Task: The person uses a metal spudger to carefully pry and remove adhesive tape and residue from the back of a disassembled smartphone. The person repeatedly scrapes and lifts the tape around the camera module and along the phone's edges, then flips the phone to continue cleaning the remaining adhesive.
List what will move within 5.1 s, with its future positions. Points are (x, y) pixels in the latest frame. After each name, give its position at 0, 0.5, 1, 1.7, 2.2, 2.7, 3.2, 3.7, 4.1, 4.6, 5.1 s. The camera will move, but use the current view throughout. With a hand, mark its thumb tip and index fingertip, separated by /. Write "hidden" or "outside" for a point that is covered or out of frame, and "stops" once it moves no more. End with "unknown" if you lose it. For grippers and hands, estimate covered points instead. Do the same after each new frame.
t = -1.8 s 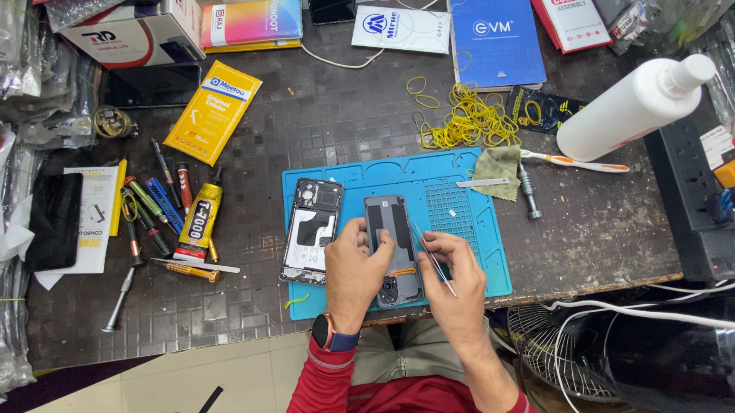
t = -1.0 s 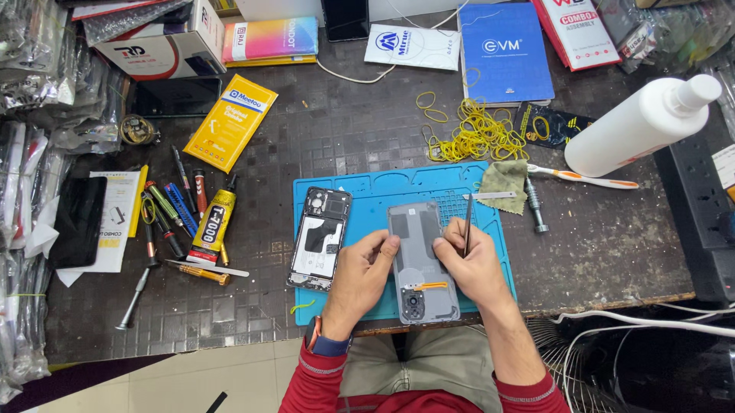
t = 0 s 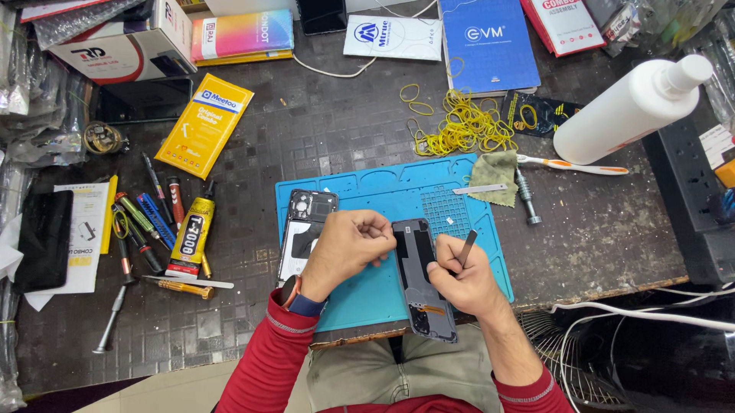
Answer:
light blue phone back cover with gray inner side: (423, 279) (425, 277) (426, 277) (427, 283) (426, 282) (426, 280) (426, 277) (428, 281) (424, 276) (427, 264) (440, 239)
metal tweezers: (465, 252) (474, 241) (478, 240) (471, 251) (465, 250) (466, 246) (472, 246) (471, 251) (460, 252) (473, 238) (496, 210)
left hand: (391, 239)/(389, 239) (387, 238)/(385, 238) (381, 218)/(384, 221) (384, 236)/(385, 233) (388, 236)/(389, 229) (387, 235)/(387, 227) (378, 216)/(381, 210) (388, 230)/(386, 227) (385, 235)/(380, 230) (374, 218)/(372, 212) (419, 312)/(431, 245)
right hand: (430, 267)/(459, 272) (439, 258)/(467, 266) (443, 260)/(470, 266) (438, 269)/(467, 272) (434, 270)/(461, 272) (436, 264)/(463, 268) (440, 262)/(468, 269) (439, 266)/(468, 271) (433, 264)/(461, 269) (441, 251)/(467, 261) (468, 216)/(477, 229)

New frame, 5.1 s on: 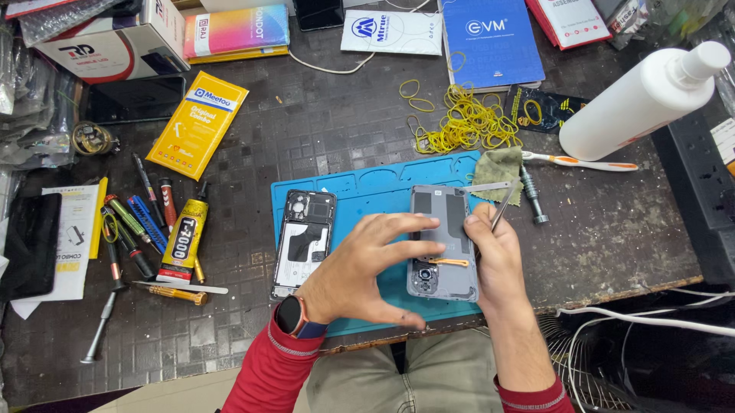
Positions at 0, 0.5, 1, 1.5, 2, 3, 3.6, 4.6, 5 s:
light blue phone back cover with gray inner side: (442, 241) (373, 196) (377, 204) (380, 204) (391, 215) (376, 225) (385, 219) (383, 234) (382, 242)
metal tweezers: (502, 210) (496, 206) (491, 207) (483, 209) (480, 249) (494, 223) (460, 221) (471, 229) (485, 257)
left hand: (420, 321)/(432, 250) (358, 205)/(362, 198) (363, 209)/(365, 202) (367, 212)/(368, 204) (377, 213)/(374, 181) (379, 213)/(377, 202) (386, 219)/(381, 202) (374, 212)/(370, 208) (378, 216)/(359, 188)
right hand: (471, 217)/(481, 230) (479, 215)/(481, 231) (482, 216)/(479, 231) (470, 224)/(466, 231) (435, 248)/(443, 237) (503, 223)/(483, 222) (437, 238)/(442, 223) (451, 232)/(445, 215) (458, 258)/(477, 246)

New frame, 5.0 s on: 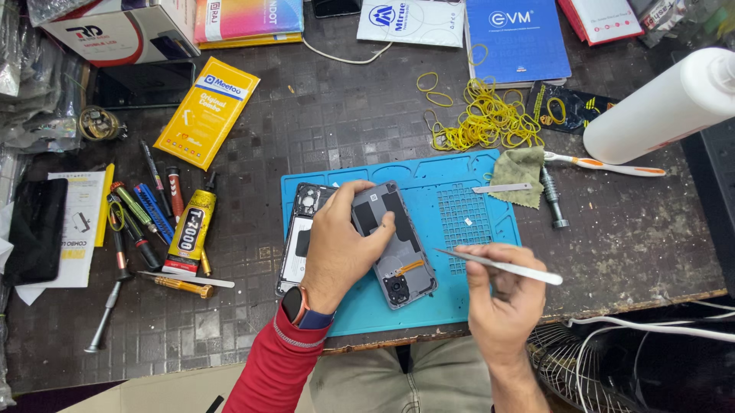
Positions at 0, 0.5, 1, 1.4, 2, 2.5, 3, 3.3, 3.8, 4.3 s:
light blue phone back cover with gray inner side: (393, 244) (404, 268) (403, 270) (403, 269) (399, 267) stops
metal tweezers: (501, 265) (466, 285) (461, 285) (456, 281) (462, 247) (462, 242) (460, 242) (458, 237) (461, 236) (465, 235)
left hand: (389, 217)/(370, 187) (405, 236)/(391, 207) (404, 238)/(389, 208) (404, 237)/(389, 207) (401, 234)/(393, 200) stops
right hand: (471, 264)/(492, 253) (449, 271)/(452, 255) (440, 271)/(441, 254) (438, 269)/(438, 251) (428, 243)/(432, 234) (431, 240)/(441, 233) (428, 236)/(439, 234) (429, 236)/(436, 228) stops

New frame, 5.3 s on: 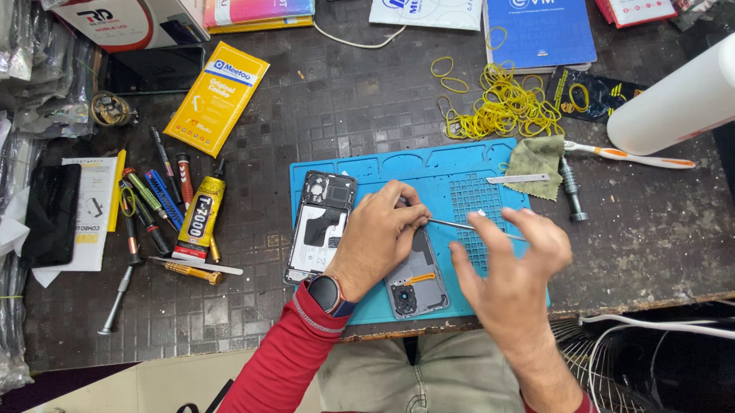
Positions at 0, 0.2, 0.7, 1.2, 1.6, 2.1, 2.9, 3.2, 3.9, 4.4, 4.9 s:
metal tweezers: (473, 228) (462, 217) (458, 215) (458, 219) (459, 222) (459, 223) (458, 220) (459, 223) (468, 214) stops
left hand: (416, 224)/(424, 219) (416, 223)/(421, 218) (386, 214)/(413, 200) (387, 221)/(413, 205) (386, 222)/(412, 206) (386, 223)/(412, 206) (388, 221)/(412, 204) (389, 222)/(412, 204) (420, 222)/(413, 206) (412, 222)/(415, 206) (412, 222)/(415, 208)
right hand: (457, 242)/(474, 216) (457, 225)/(449, 214) (456, 219)/(454, 210) (460, 225)/(455, 213) (458, 230)/(453, 217) (458, 231)/(454, 220) (457, 229)/(446, 218) (456, 231)/(446, 219) (465, 223)/(461, 207) stops

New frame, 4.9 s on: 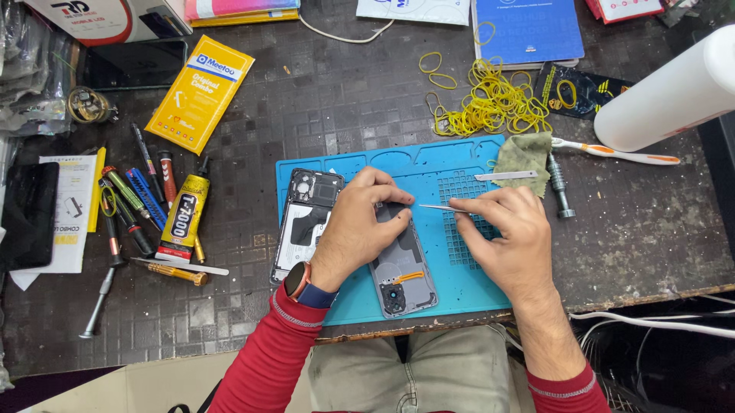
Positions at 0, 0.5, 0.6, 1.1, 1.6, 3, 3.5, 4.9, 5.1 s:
metal tweezers: (462, 210) (461, 210) (461, 210) (460, 212) (460, 210) (461, 210) (464, 210) (555, 207) (535, 176)
left hand: (406, 216)/(410, 203) (407, 216)/(409, 199) (407, 216)/(409, 199) (409, 216)/(409, 199) (409, 211)/(410, 200) (409, 210)/(411, 202) (394, 189)/(398, 187) (403, 196)/(385, 217) (404, 200)/(385, 219)
right hand: (460, 218)/(458, 200) (459, 219)/(457, 201) (458, 218)/(456, 201) (457, 218)/(455, 201) (458, 218)/(457, 199) (460, 217)/(458, 198) (460, 218)/(460, 199) (539, 196)/(555, 196) (539, 193)/(549, 192)

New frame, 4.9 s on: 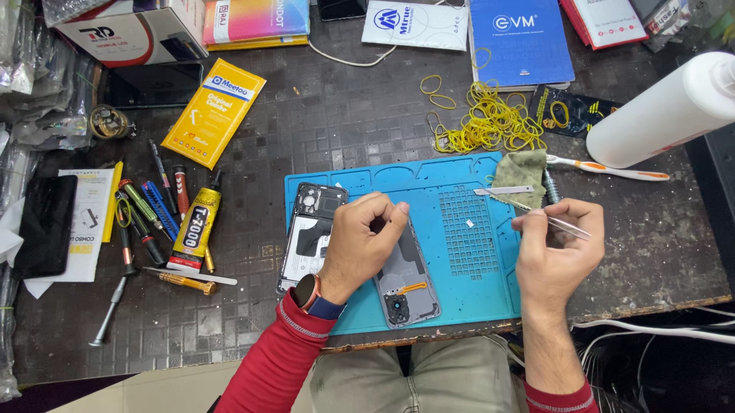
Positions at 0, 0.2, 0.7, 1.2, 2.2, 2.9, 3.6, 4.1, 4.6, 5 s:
metal tweezers: (551, 220) (532, 191) (516, 186) (505, 196) (534, 270) (486, 284) (507, 286) (509, 288) (501, 280) (506, 285)
left hand: (406, 210)/(389, 229) (407, 213)/(389, 231) (400, 234)/(392, 204) (402, 233)/(408, 202) (400, 227)/(399, 202) (414, 249)/(405, 205) (402, 214)/(378, 201) (435, 300)/(436, 232) (447, 302)/(430, 221) (441, 297)/(435, 231)
right hand: (536, 210)/(551, 210) (535, 207)/(545, 206) (523, 206)/(524, 181) (512, 208)/(517, 204) (504, 237)/(522, 238) (458, 277)/(458, 268) (484, 272)/(501, 265) (484, 276)/(501, 263) (477, 270)/(487, 261) (477, 270)/(486, 264)

